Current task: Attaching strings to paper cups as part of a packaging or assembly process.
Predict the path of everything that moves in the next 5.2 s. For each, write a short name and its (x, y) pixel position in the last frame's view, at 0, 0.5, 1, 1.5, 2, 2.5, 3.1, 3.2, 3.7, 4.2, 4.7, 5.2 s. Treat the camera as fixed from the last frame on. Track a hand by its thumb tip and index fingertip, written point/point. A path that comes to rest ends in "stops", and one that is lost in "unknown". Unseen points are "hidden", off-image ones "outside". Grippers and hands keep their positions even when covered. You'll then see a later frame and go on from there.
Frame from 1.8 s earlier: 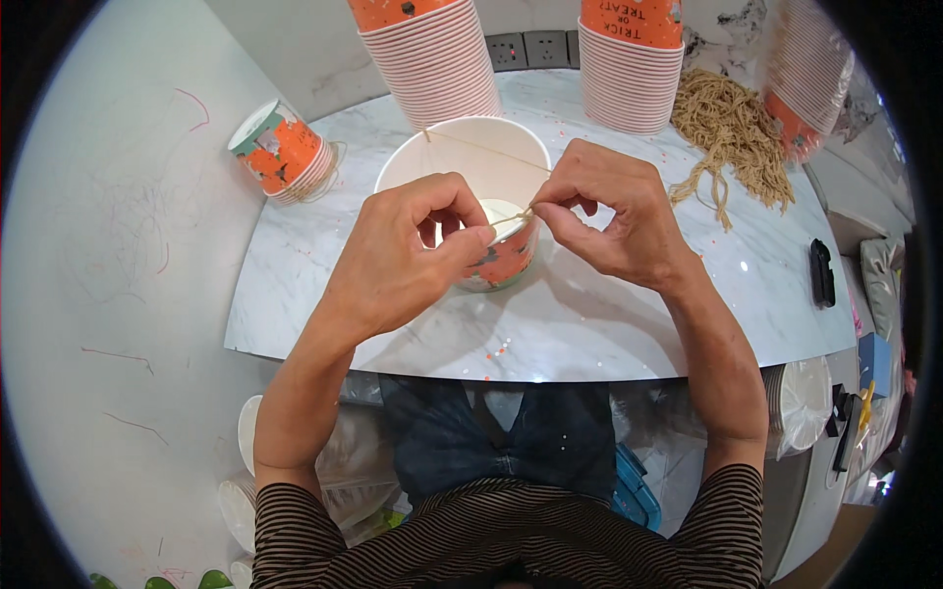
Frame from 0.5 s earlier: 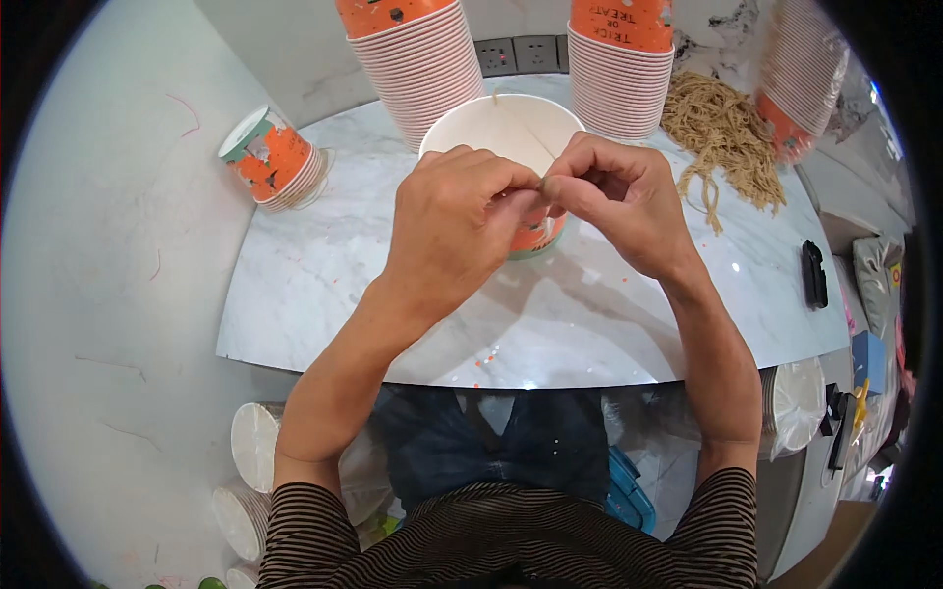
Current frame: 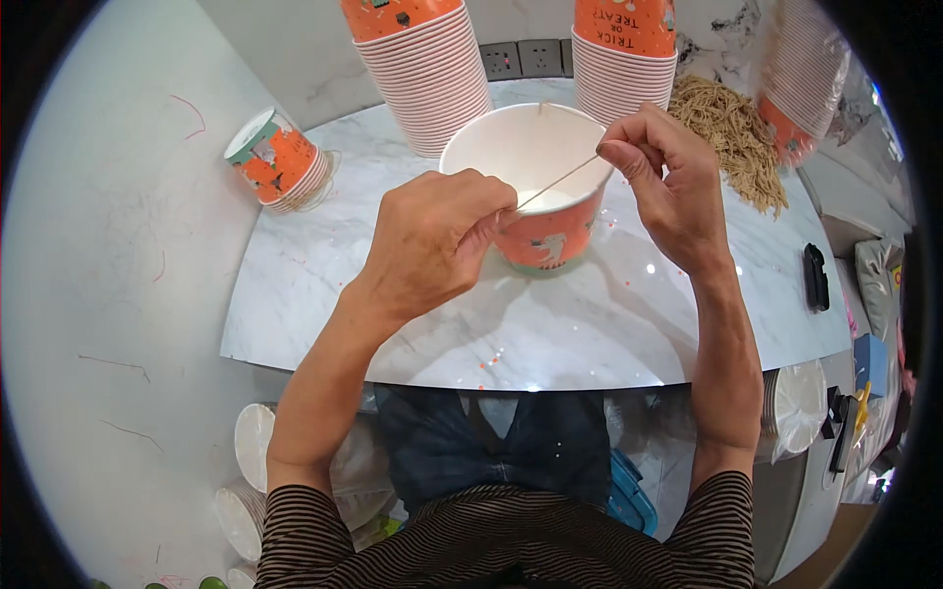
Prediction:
orange Halloween paper cup: (533, 183) (508, 170) (482, 192) (368, 212) (255, 110) (244, 121) (260, 155) (260, 153) (279, 153) (281, 147) (294, 142) (290, 143)
piece of tan twine: (563, 178) (567, 235) (500, 176) (372, 169) (269, 175) (201, 186) (238, 194) stops
left hand: (494, 217)/(498, 203) (477, 218)/(505, 204) (415, 164)/(425, 153) (309, 199)/(311, 177) (300, 236)/(284, 216) (312, 239)/(292, 214) (309, 238)/(283, 215) (307, 236)/(278, 213) (288, 225)/(275, 205) (301, 225)/(292, 195) (306, 225)/(296, 193) (299, 219)/(286, 190)
right hand: (604, 148)/(613, 148) (586, 261)/(570, 235) (556, 264)/(561, 203) (444, 132)/(452, 132) (289, 44)/(304, 56) (258, 66)/(273, 68) (271, 101)/(279, 109) (274, 101)/(282, 109) (294, 100)/(306, 109) (296, 93)/(309, 101) (311, 96)/(325, 102) (305, 92)/(327, 111)

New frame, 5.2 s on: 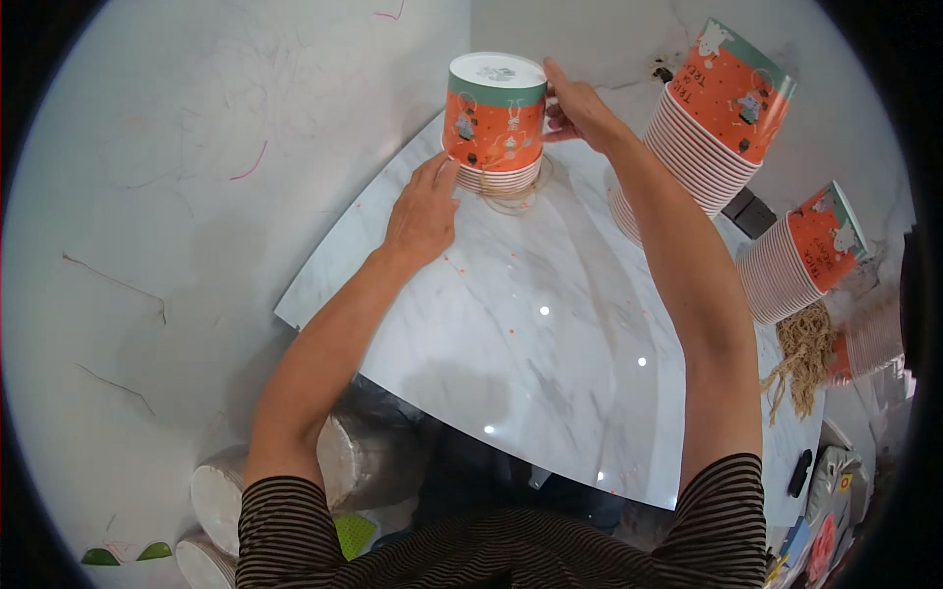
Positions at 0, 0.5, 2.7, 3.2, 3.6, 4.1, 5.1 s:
orange Halloween paper cup: (734, 91) (720, 86) (689, 326) (697, 327) stops
piece of tan twine: hidden hidden hidden (761, 388) (743, 412) (702, 417) (740, 424)
left hand: (450, 200)/(458, 160) (485, 198)/(500, 175) (649, 368)/(671, 354) (708, 459)/(725, 446) (748, 411)/(736, 422) (665, 430)/(659, 433) (644, 425)/(633, 417)
right hand: (542, 73)/(542, 105) (762, 34)/(767, 23) (756, 388)/(749, 386) (752, 395)/(755, 399) (732, 423)/(729, 428) (680, 468)/(692, 448) (676, 432)/(668, 432)

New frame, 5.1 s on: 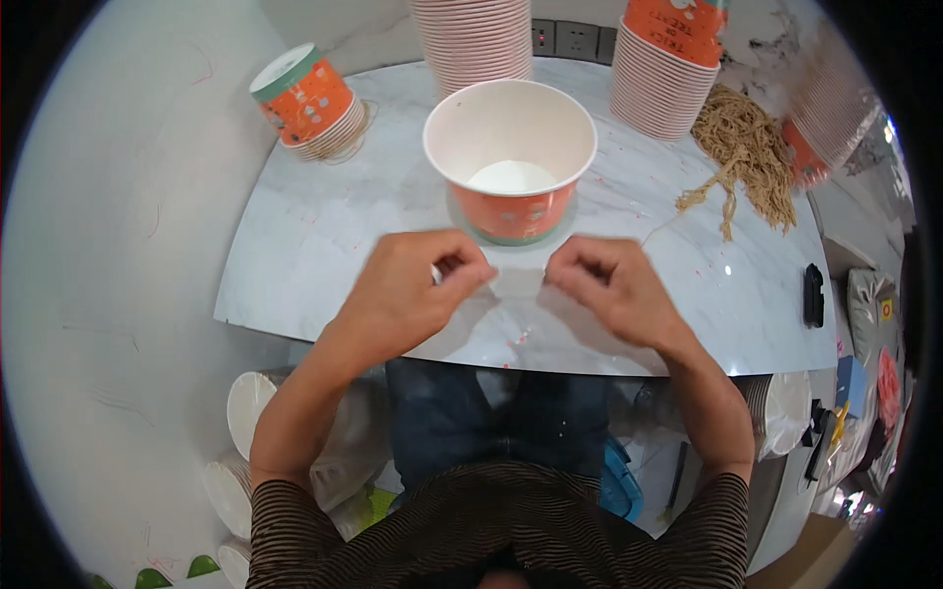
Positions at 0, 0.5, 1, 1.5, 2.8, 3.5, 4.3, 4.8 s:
orange Halloween paper cup: (510, 159) (510, 157) (521, 172) (537, 181) (535, 187) stops
piece of tan twine: (648, 239) (608, 277) (606, 250) (590, 230) (591, 266) stops
left hand: (488, 276)/(476, 273) (515, 209)/(514, 193) (517, 235)/(532, 218) (527, 246)/(530, 233) (545, 257)/(540, 248) (530, 255)/(527, 244) (523, 254)/(521, 238) (530, 253)/(525, 241)
right hand: (553, 275)/(552, 280) (588, 231)/(580, 231) (610, 221)/(599, 211) (610, 221)/(601, 210) (609, 199)/(593, 191) stops

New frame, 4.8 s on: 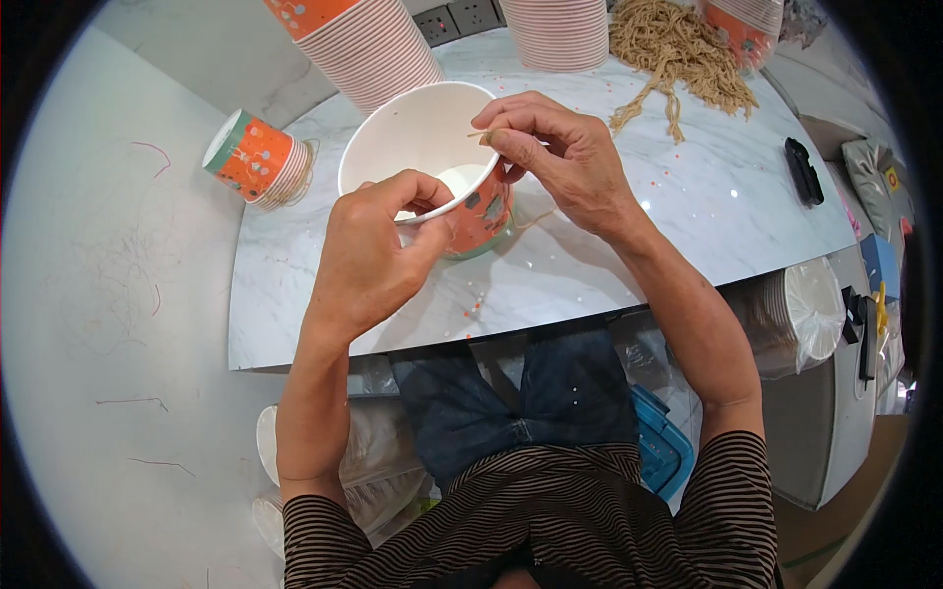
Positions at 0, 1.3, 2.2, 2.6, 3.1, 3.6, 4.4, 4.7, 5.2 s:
orange Halloween paper cup: (430, 162) (426, 168) (397, 189) (394, 191) (394, 190) (391, 190) (397, 194) (399, 194) (397, 210)
piece of tan twine: (510, 215) (515, 225) (575, 182) (570, 183) (568, 185) (572, 178) (574, 176) (466, 213) (440, 204)
left hand: (444, 219)/(436, 210) (439, 221)/(434, 205) (423, 237)/(410, 199) (421, 239)/(411, 196) (429, 240)/(413, 198) (431, 240)/(414, 184) (409, 215)/(435, 188) (429, 211)/(446, 201) (366, 156)/(383, 167)
right hand: (496, 136)/(483, 141) (493, 138)/(479, 143) (492, 222)/(485, 215) (483, 221)/(478, 213) (477, 220)/(469, 211) (464, 219)/(468, 219) (468, 223)/(471, 224) (471, 219)/(477, 221) (468, 228)/(470, 233)

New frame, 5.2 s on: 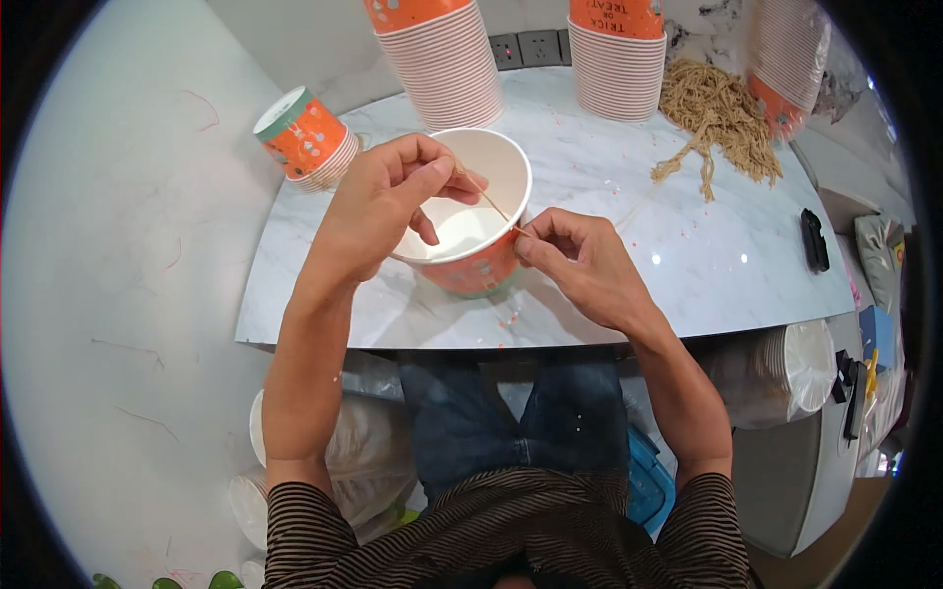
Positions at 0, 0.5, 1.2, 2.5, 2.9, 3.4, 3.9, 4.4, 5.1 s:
orange Halloween paper cup: (464, 214) (456, 210) (465, 220) (473, 224) (472, 227) (469, 224) (469, 224) (472, 237) (460, 235)
piece of tan twine: (504, 216) (526, 229) (544, 195) (557, 215) (563, 216) (568, 237) (574, 246) (548, 231) (545, 230)
left hand: (449, 156)/(460, 171) (513, 184)/(511, 190) (523, 191)/(520, 209) (545, 206)/(548, 212) (521, 178)/(529, 167) (555, 261)/(573, 211) (553, 244)/(556, 231) (547, 222)/(543, 220) (531, 223)/(526, 218)
right hand: (523, 244)/(521, 249) (553, 236)/(552, 237) (556, 235)/(551, 214) (565, 222)/(563, 220) (577, 226)/(580, 232) (574, 255)/(580, 257) (591, 240)/(577, 251) (549, 237)/(544, 230) (552, 242)/(548, 237)

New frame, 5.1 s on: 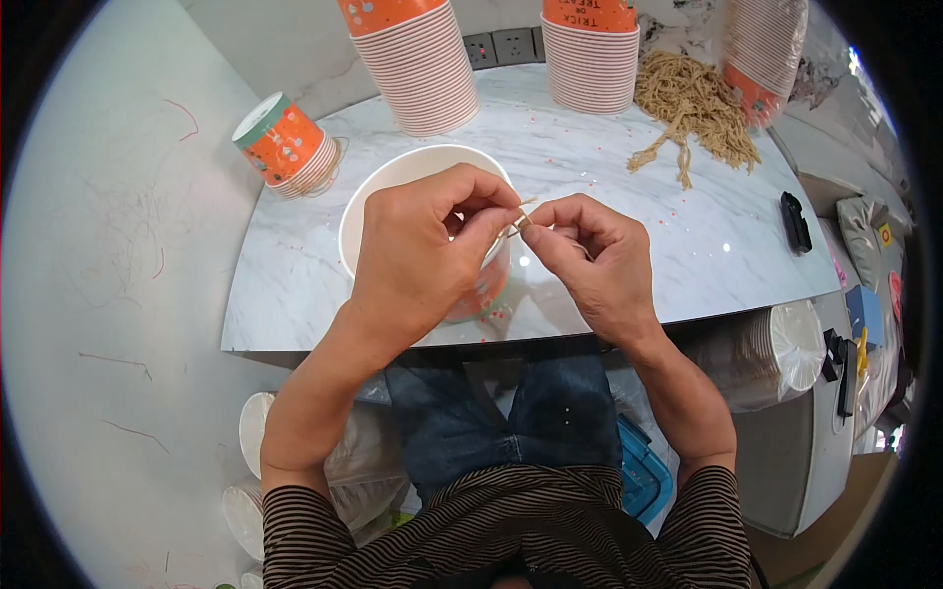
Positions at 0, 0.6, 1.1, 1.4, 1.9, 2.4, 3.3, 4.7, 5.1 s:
orange Halloween paper cup: (436, 231) (438, 237) (437, 236) (437, 235) (444, 236) (438, 230) (400, 216) (389, 227) (380, 211)
piece of tan twine: (520, 222) (522, 230) (517, 226) (524, 229) (526, 229) (534, 226) (553, 229) (504, 226) (463, 146)
left hand: (506, 216)/(501, 211) (507, 228)/(501, 234) (510, 227)/(505, 231) (508, 227)/(509, 222) (496, 202)/(501, 188) (481, 198)/(490, 185) (447, 251)/(455, 237) (475, 322)/(497, 304) (465, 228)/(462, 192)
right hand: (528, 234)/(524, 230) (526, 232)/(524, 214) (529, 242)/(531, 223) (542, 235)/(539, 223) (555, 240)/(554, 232) (577, 236)/(574, 234) (638, 227)/(635, 239) (681, 215)/(616, 70) (590, 127)/(538, 57)

